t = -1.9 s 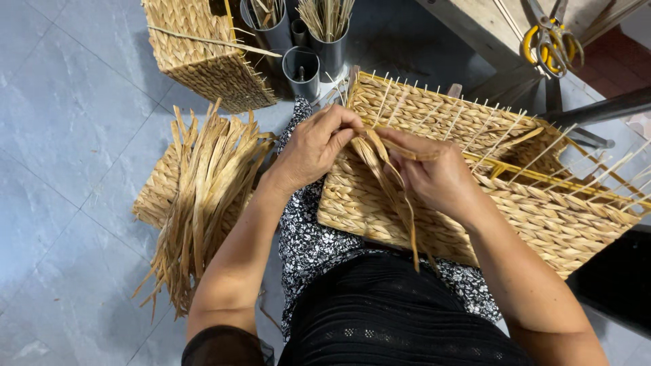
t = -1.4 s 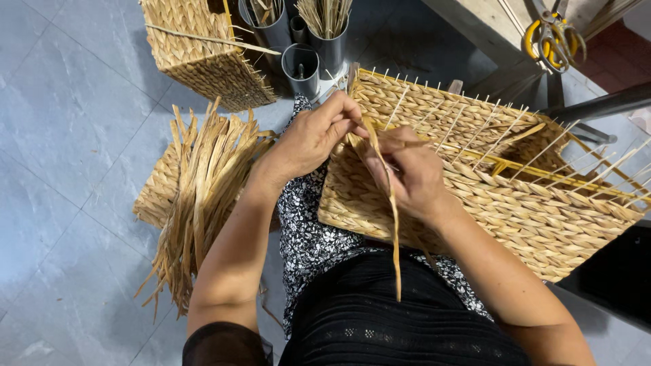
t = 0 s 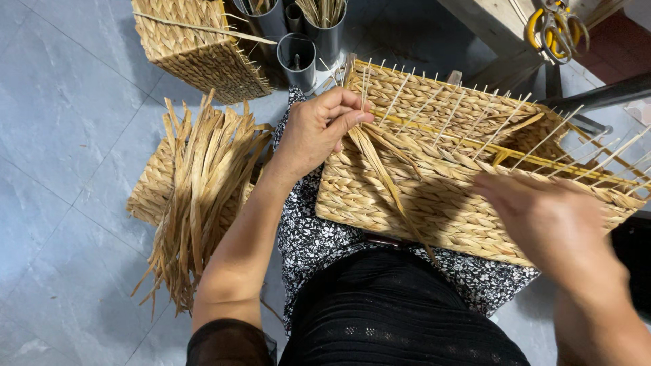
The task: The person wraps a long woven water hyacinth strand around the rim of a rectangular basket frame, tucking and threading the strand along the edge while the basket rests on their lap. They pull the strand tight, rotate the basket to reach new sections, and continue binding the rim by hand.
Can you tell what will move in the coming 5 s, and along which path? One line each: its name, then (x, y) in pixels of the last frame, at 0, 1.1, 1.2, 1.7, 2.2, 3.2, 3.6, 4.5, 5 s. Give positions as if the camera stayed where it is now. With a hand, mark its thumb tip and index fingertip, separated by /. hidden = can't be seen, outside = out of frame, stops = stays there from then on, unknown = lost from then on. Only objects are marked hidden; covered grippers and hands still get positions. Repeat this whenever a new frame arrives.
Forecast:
water hyacinth weaving strands: (384, 178) (378, 163) (394, 152) (476, 124) (472, 156) (403, 142) (401, 141) (396, 145) (408, 133)
left hand: (365, 114)/(366, 110) (364, 108)/(366, 114) (367, 118)/(372, 120) (368, 122)/(364, 114) (365, 120)/(371, 115) (381, 123)/(385, 126) (360, 112)/(363, 104) (385, 117)/(389, 124) (396, 132)/(389, 126)
right hand: (486, 198)/(484, 178) (392, 189)/(396, 179) (417, 169)/(421, 159) (407, 141)/(403, 119) (398, 127)/(391, 109) (416, 156)/(434, 155) (418, 162)/(434, 157) (403, 165)/(421, 152) (427, 147)/(431, 142)

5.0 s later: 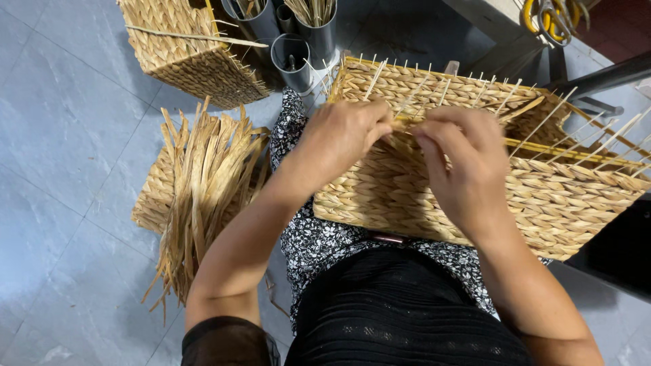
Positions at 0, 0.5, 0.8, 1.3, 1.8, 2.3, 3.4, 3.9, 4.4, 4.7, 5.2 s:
rectangular woven basket with yellow wire frame: (466, 161) (464, 161) (464, 159) (462, 159) (463, 157) (456, 151) (456, 155) (466, 159) stops
water hyacinth weaving strands: (405, 128) (414, 120) (402, 161) (400, 165) (398, 166) (409, 161) (408, 161) (397, 168) (397, 168) (407, 178) (403, 173)
long flat water hyacinth strand: hidden hidden hidden hidden hidden hidden (194, 177) (343, 199) (569, 249) (550, 315) (532, 188)
left hand: (392, 127)/(386, 122) (379, 120)/(381, 115) (392, 124)/(391, 120) (400, 133)/(408, 124) (410, 123)/(412, 108) (216, 166)/(203, 167) (199, 165)/(198, 165) (331, 209)/(331, 205) (358, 200)/(363, 187) (375, 136)/(374, 118) (374, 137)/(372, 130)
right hand: (423, 142)/(426, 137) (409, 131)/(409, 127) (407, 152)/(418, 135) (412, 148)/(424, 133) (434, 134)/(436, 134) (498, 148)/(495, 145) (483, 152)/(480, 149) (393, 198)/(385, 171) outside (605, 183)/(616, 174) (404, 139)/(411, 129)

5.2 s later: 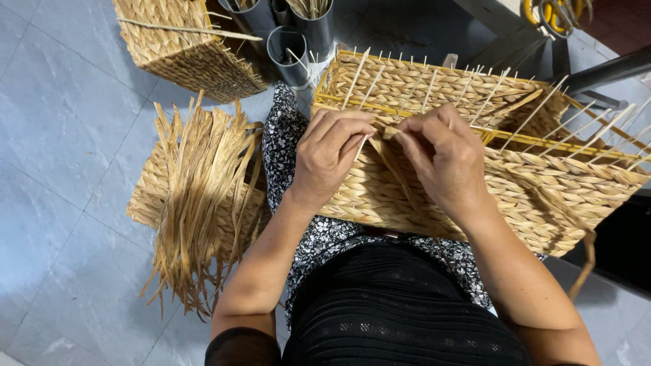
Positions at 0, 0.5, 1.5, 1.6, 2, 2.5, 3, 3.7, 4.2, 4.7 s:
long flat water hyacinth strand: (529, 185) (533, 189) (423, 132) (452, 120) (505, 162) (424, 201) (426, 197) (400, 149) (428, 125) (490, 156)
left hand: (369, 133)/(367, 125) (370, 148)/(367, 142) (397, 131)/(394, 123) (398, 127)/(389, 120) (379, 121)/(384, 118) (398, 126)/(401, 122) (389, 117)/(384, 110) (393, 117)/(392, 115) (403, 126)/(397, 125) (385, 130)/(392, 120)
right hand: (400, 134)/(407, 125) (384, 131)/(390, 113) (450, 133)/(440, 126) (464, 138)/(457, 131) (414, 124)/(415, 114) (438, 149)/(451, 132) (449, 145)/(465, 144) (398, 158)/(408, 146) (436, 144)/(441, 138) (425, 133)/(431, 100)

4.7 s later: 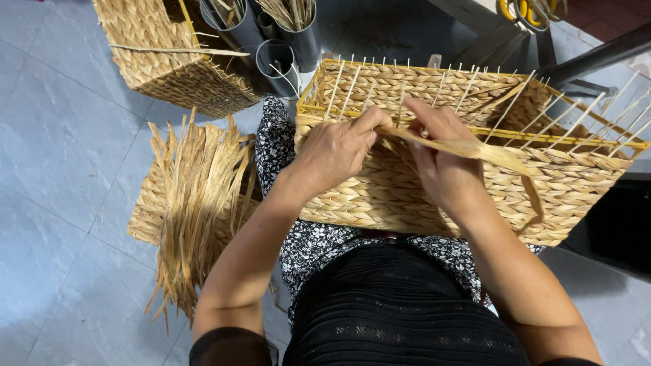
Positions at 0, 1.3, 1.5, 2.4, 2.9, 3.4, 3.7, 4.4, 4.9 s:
long flat water hyacinth strand: (478, 150) (419, 146) (429, 148) (442, 130) (531, 169) (452, 214) stops
left hand: (374, 133)/(380, 123) (388, 129)/(394, 121) (389, 141)/(387, 125) (405, 136)/(400, 131) (390, 130)/(394, 126) (408, 134)/(405, 134) (410, 134)/(417, 137) (415, 135)/(406, 129) (413, 130)/(408, 117)
right hand: (413, 133)/(416, 100) (438, 150)/(461, 151) (412, 187)/(438, 172) (461, 156)/(459, 153) (425, 127)/(425, 122) (434, 159)/(455, 140) (439, 154)/(453, 147) (470, 176)/(482, 170) (510, 213)/(539, 196)

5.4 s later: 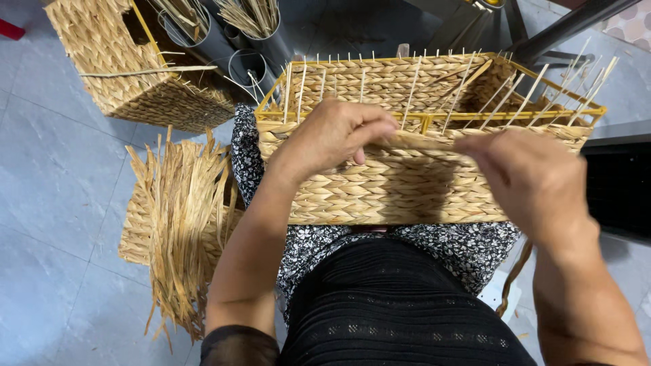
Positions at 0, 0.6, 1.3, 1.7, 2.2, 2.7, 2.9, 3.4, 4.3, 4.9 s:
long flat water hyacinth strand: (442, 147) (479, 115) (442, 132) (439, 144) (445, 132) (447, 129) (458, 138) (506, 163) (484, 117) (419, 132)
left hand: (391, 134)/(394, 131) (390, 129)/(383, 118) (402, 134)/(397, 131) (388, 114)/(392, 119) outside unknown
right hand: (459, 152)/(463, 150) (442, 142)/(429, 125) (446, 142)/(456, 122) (449, 145)/(464, 139) (461, 135)/(479, 138) (463, 133)/(480, 137) (478, 150)/(489, 145) (414, 176)/(431, 157) (410, 142)/(409, 129) (430, 130)/(435, 126)

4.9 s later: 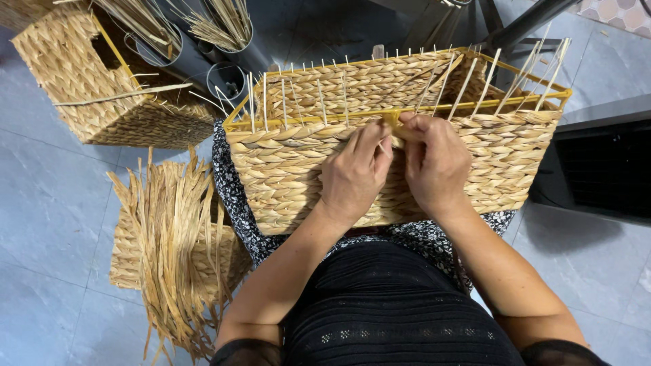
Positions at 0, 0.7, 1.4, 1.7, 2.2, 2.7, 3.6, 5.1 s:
long flat water hyacinth strand: (402, 130) (401, 128) (405, 149) (416, 170) (431, 194) stops
left hand: (389, 140)/(382, 130) (392, 135)/(386, 123) (391, 134)/(382, 121) (388, 132)/(378, 125) (389, 132)/(377, 123) (389, 132)/(377, 122) (350, 153)/(358, 137) (245, 164)/(247, 147)
right hand: (411, 128)/(415, 124) (412, 120)/(428, 119) (424, 117)/(429, 120) (411, 126)/(422, 119) (415, 132)/(424, 122) (466, 132)/(461, 125) (436, 124)/(449, 133) (564, 137)/(543, 122)

